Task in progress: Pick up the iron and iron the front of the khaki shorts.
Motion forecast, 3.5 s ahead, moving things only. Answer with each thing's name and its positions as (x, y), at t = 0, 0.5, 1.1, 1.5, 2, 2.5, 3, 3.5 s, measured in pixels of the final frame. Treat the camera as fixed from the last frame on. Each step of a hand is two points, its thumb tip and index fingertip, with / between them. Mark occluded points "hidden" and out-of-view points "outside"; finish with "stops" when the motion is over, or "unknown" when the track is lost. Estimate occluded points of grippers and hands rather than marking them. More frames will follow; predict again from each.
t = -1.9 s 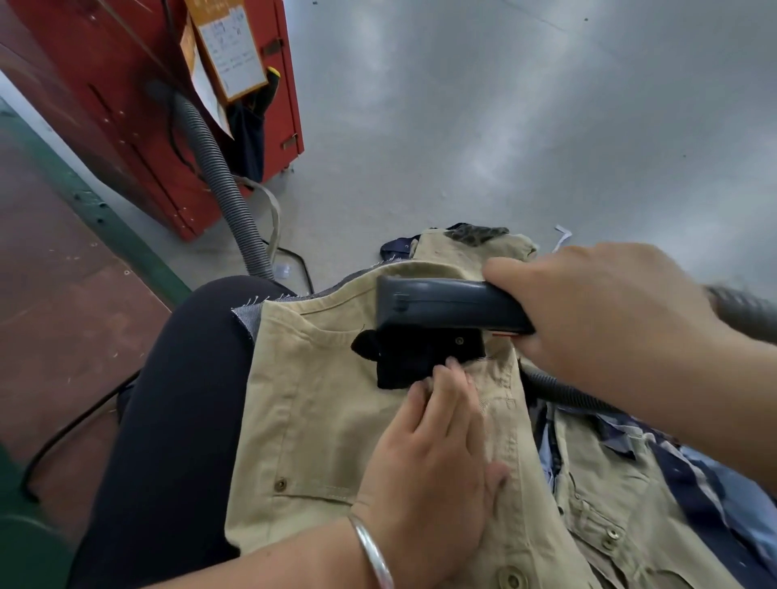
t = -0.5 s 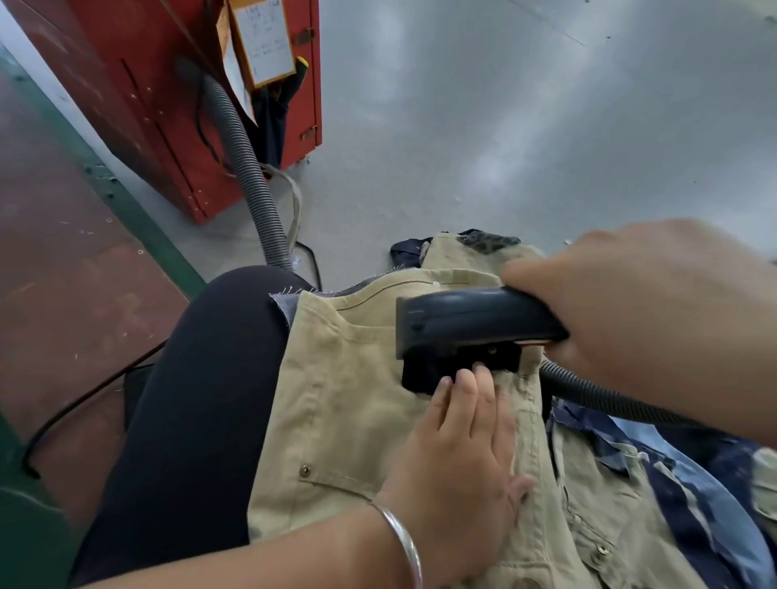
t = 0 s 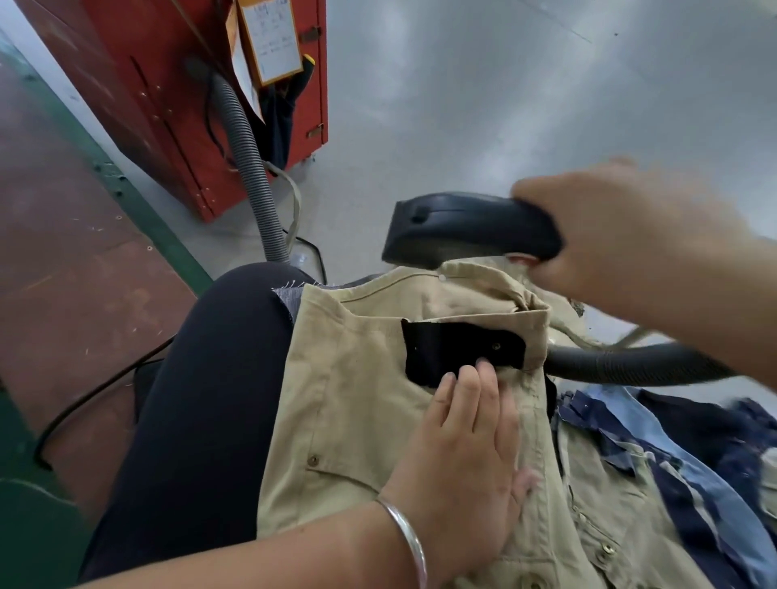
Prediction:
dark handheld iron with red button and hose: (476, 227) (448, 297) (603, 330) (465, 269) (533, 336) (631, 253) (576, 334) (655, 359)
khaki shorts with black straps: (395, 419) (390, 420) (393, 418) (394, 416) (397, 419) (395, 416) (393, 411) (391, 399)
right hand: (504, 256)/(512, 236) (488, 287)/(479, 272) (661, 381)/(660, 343) (504, 279)/(491, 257) (570, 344)/(585, 331) (657, 316)/(689, 293) (585, 379)/(610, 369) (666, 428)/(685, 412)

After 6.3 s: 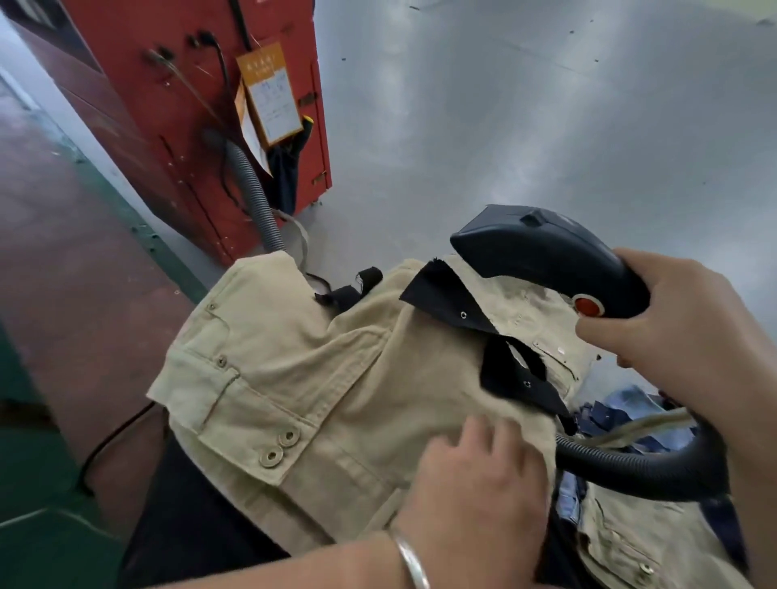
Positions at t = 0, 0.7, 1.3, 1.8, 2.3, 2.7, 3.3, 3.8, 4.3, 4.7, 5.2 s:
dark handheld iron with red button and hose: (556, 253) (569, 249) (580, 245) (533, 321) (486, 211) (509, 305) (476, 202) (413, 276) (502, 245) (457, 307) (523, 312)
khaki shorts with black straps: hidden hidden (356, 372) (368, 387) (369, 392) (369, 392) (370, 394) (368, 396) (374, 389) (372, 397) (375, 398)

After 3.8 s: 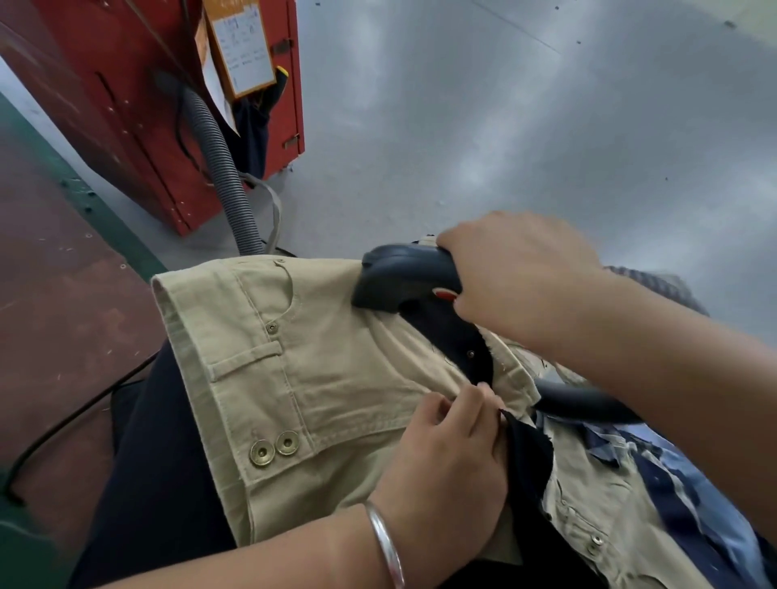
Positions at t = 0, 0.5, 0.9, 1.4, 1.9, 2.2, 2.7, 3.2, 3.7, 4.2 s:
dark handheld iron with red button and hose: (415, 272) (524, 248) (466, 311) (541, 323) (468, 297) (526, 234) (528, 323) (565, 271) (539, 322) (593, 304)
left hand: (484, 448)/(487, 425) (482, 455)/(482, 420) (482, 454)/(477, 437) (492, 460)/(488, 416) (495, 464)/(485, 430) (490, 460)/(488, 407) (490, 454)/(486, 427) (486, 456)/(483, 416) (484, 453)/(477, 426) (489, 451)/(485, 420)
right hand: (454, 276)/(448, 264) (571, 304)/(580, 282) (512, 330)/(518, 307) (583, 387)/(597, 355) (508, 318)/(517, 298) (550, 288)/(566, 268) (549, 385)/(571, 371) (582, 340)/(583, 314) (552, 378)/(568, 369) (619, 378)/(613, 339)

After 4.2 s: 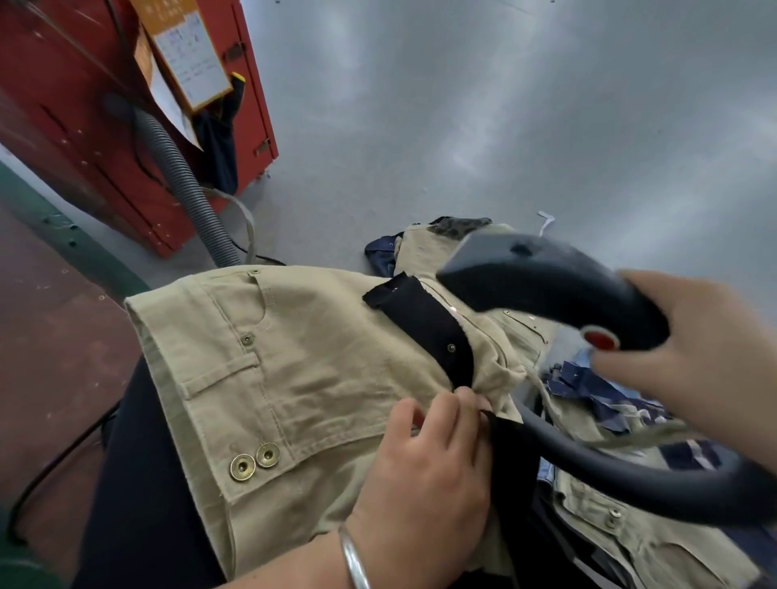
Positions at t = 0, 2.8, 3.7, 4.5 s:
dark handheld iron with red button and hose: (556, 283) (584, 279) (453, 264) (408, 284)
khaki shorts with black straps: (334, 407) (397, 461) (361, 458) (365, 462)
left hand: (468, 447)/(466, 414) outside (495, 580)/(478, 525) (501, 574)/(505, 566)
right hand: (588, 359)/(582, 317) (602, 356)/(608, 329) (482, 300)/(487, 284) (448, 303)/(453, 290)

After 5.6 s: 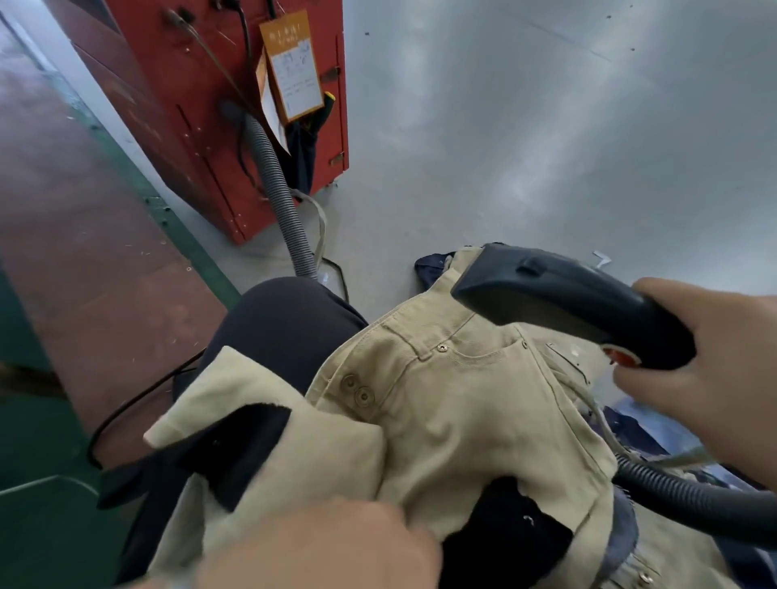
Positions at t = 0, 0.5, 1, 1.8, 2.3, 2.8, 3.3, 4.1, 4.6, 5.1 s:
dark handheld iron with red button and hose: (573, 299) (593, 278) (597, 272) (518, 302) (503, 208) (395, 280) (513, 262) (607, 328) (528, 271) (645, 428)
khaki shorts with black straps: (407, 468) (435, 456) (379, 422) (377, 408) (365, 404) (366, 411) (373, 410) (365, 395) stops
left hand: (392, 417)/(385, 428) (318, 439)/(321, 421) (156, 371)/(196, 349) (542, 474)/(534, 450) (537, 454)/(518, 416) (549, 511)/(541, 413) (547, 519)/(528, 442) (553, 489)/(534, 436) (550, 480)/(541, 436) (554, 467)/(562, 497)
right hand: (617, 369)/(612, 335) (634, 347)/(640, 304) (635, 346)/(638, 312) (558, 354)/(565, 336) (539, 260)/(538, 240) (434, 275)/(420, 269) (554, 302)/(534, 279) (619, 388)/(622, 369) (541, 307)/(543, 295) (658, 522)/(652, 449)

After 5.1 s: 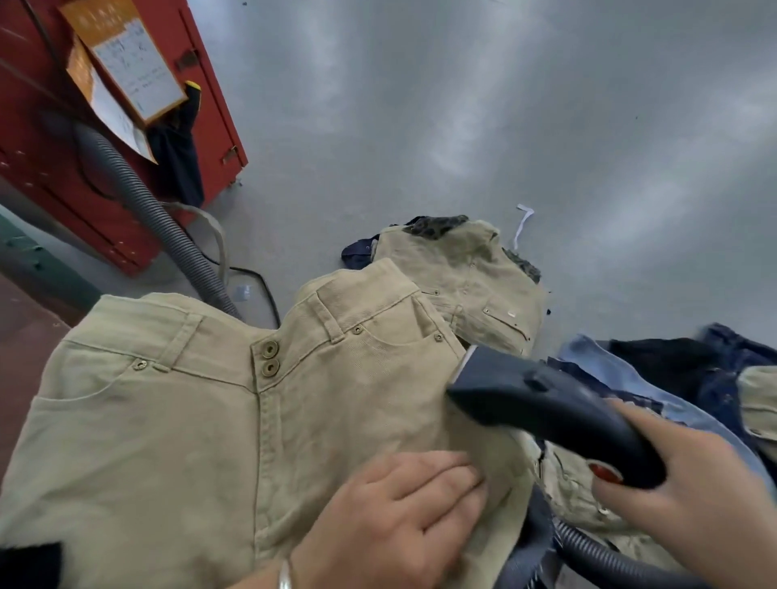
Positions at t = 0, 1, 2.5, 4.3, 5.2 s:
dark handheld iron with red button and hose: (559, 409) (620, 485) (524, 364) hidden (408, 237)
khaki shorts with black straps: (270, 443) (275, 472) (265, 466) hidden (276, 449)
left hand: (464, 490)/(486, 506) (448, 502)/(448, 505) (420, 477)/(433, 476) unknown
right hand: (583, 506)/(566, 434) outside/(637, 508) (527, 407)/(532, 391) unknown

